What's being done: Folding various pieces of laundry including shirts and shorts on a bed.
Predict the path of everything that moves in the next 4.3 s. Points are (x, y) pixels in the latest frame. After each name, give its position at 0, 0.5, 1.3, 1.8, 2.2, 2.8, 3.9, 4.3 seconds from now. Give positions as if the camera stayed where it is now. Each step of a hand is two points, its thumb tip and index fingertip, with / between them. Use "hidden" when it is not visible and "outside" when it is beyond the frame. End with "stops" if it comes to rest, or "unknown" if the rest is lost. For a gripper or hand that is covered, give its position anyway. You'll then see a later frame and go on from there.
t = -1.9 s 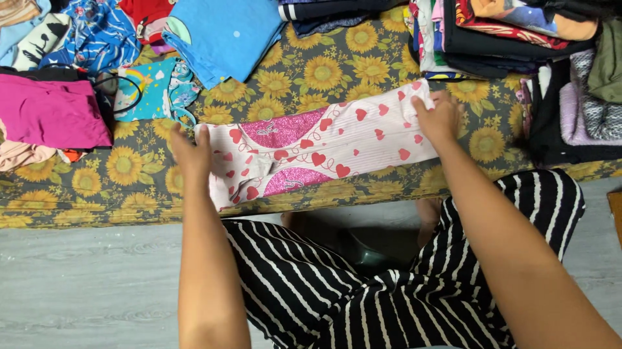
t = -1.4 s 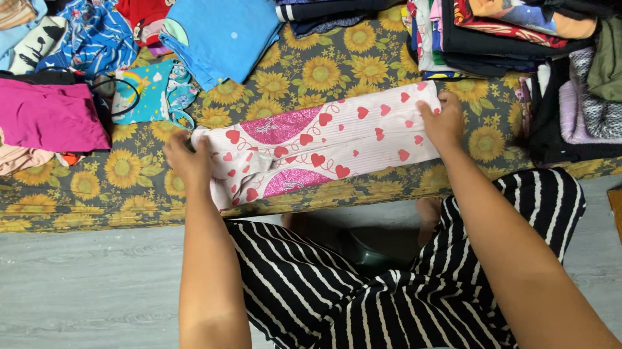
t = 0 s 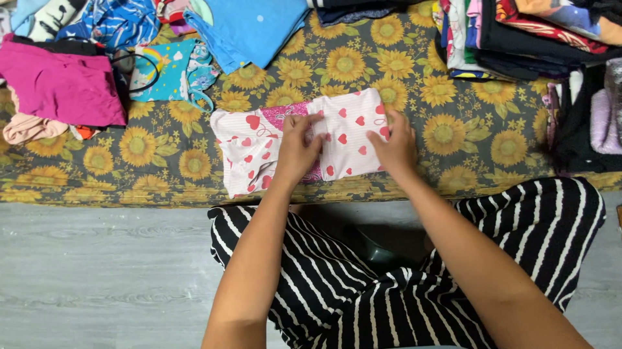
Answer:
pink and white Hello Kitty shirt: (296, 142) (276, 142) (259, 155) (267, 147) (302, 75) (320, 132) (350, 128) outside
left hand: (328, 138)/(320, 117) (282, 118)/(294, 116) (232, 149)/(223, 143) (237, 143)/(233, 134) (244, 107)/(260, 105) (287, 126)/(280, 122) (324, 128)/(323, 114) (315, 121)/(333, 104)
right hand: (367, 134)/(390, 114) (302, 140)/(303, 114) (263, 167)/(256, 140) (277, 143)/(280, 135) (316, 130)/(311, 120) (351, 123)/(362, 106) (385, 131)/(367, 127) outside

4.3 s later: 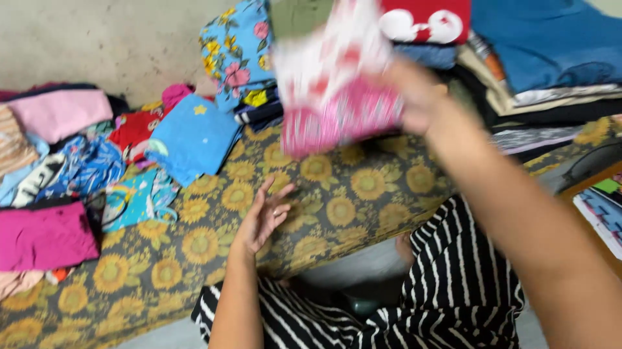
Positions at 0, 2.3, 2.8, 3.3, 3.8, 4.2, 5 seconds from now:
pink and white Hello Kitty shirt: (338, 85) (427, 22) stops
teal rainbow-print top: (139, 199) (139, 199) (139, 199) (148, 196) (143, 206) (128, 207) (278, 197)
left hand: (260, 190)/(274, 176) (218, 198)/(225, 190) (176, 213)/(170, 211) (183, 214)/(170, 213) (184, 203)/(157, 201) (206, 195)/(167, 199) (233, 207)/(232, 205)
right hand: (366, 75)/(345, 56) (269, 42)/(259, 24) (197, 200)/(189, 192) (186, 213)/(183, 212) (161, 185)/(169, 187) (133, 171)/(143, 173) (325, 72)/(334, 81)

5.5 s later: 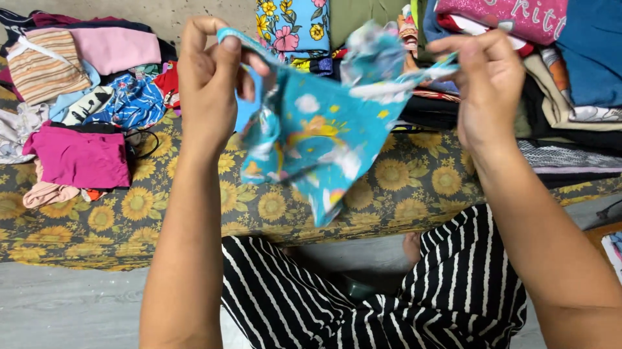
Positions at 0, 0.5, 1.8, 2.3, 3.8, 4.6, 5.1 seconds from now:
teal rainbow-print top: (321, 131) (327, 152) (333, 162) (310, 130) (325, 176) (334, 178) (344, 176)
left hand: (233, 36)/(229, 37) (281, 55)/(283, 56) (312, 103)/(318, 88) (217, 84)/(221, 71) (273, 164)/(260, 150) (293, 184)/(272, 151) (294, 177)/(277, 161)
right hand: (474, 43)/(465, 55) (345, 181)/(343, 136) (369, 173)/(362, 166) (386, 105)/(384, 94) (375, 155)/(379, 137) (372, 169)/(378, 152) (293, 212)/(299, 169)

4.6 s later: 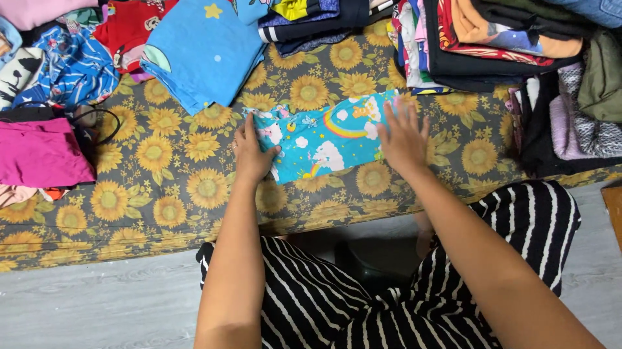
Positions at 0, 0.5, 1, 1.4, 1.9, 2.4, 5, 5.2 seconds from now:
teal rainbow-print top: (328, 139) (341, 135) (341, 135) (350, 121) (369, 118) (374, 117) outside outside
left hand: (279, 152)/(247, 113) (279, 143)/(255, 124) (281, 140)/(274, 138) (271, 106)/(283, 98) (344, 133)/(334, 110) (354, 144)/(349, 113) outside (251, 75)/(243, 53)
right hand: (376, 127)/(384, 104) (283, 192)/(284, 140) (291, 188)/(291, 140) (328, 144)/(325, 128) (387, 127)/(403, 118) (400, 138)/(412, 129) outside unknown

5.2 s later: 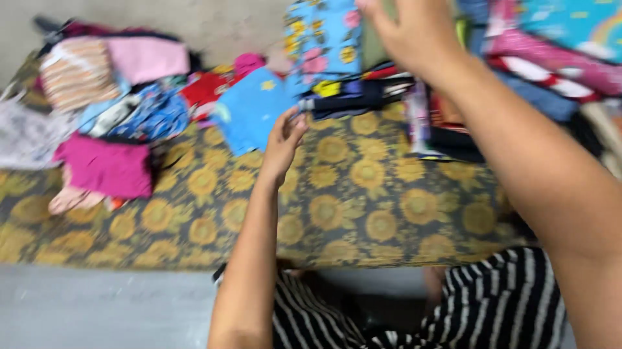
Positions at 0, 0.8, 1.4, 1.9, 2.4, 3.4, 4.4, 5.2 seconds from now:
light blue garment with yellow star: (253, 111) (265, 114) (269, 143) (352, 156) (315, 143) (382, 156) (353, 159) (353, 159)
small black striped garment with purple print: hidden hidden hidden hidden (376, 186) (328, 234) (196, 143) (185, 146)
red Mickey Mouse print garment: (202, 93) (202, 93) (202, 93) (202, 93) (202, 93) (202, 93) (202, 93) (212, 106)
left hand: (302, 124)/(298, 109) (237, 168)/(233, 161) (243, 169)/(235, 162) (327, 173)/(325, 173) (292, 163)/(295, 152) (351, 156)/(346, 142) (193, 181)/(180, 179) (190, 176)/(179, 171)

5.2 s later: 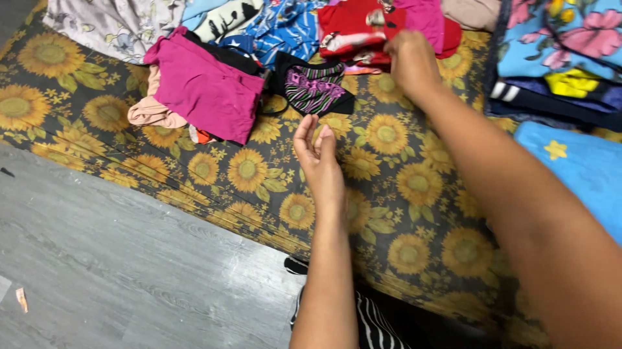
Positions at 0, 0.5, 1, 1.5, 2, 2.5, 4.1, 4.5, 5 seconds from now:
red Mickey Mouse print garment: (358, 31) (434, 126) (496, 160) (437, 165) (351, 150) (397, 93) (457, 53) (409, 179) (414, 153)
left hand: (325, 132)/(307, 117) (424, 145)/(389, 102) (372, 143)/(384, 119) (391, 129)/(404, 122) (257, 127)/(278, 103) (300, 122)/(325, 74) (366, 43)/outside (342, 245)/(343, 225) (333, 171)/(331, 170)
right hand: (395, 51)/(391, 55) (490, 38)/(448, 42) outside/(611, 29) (403, 203)/(419, 155) (443, 186)/(442, 186) unknown

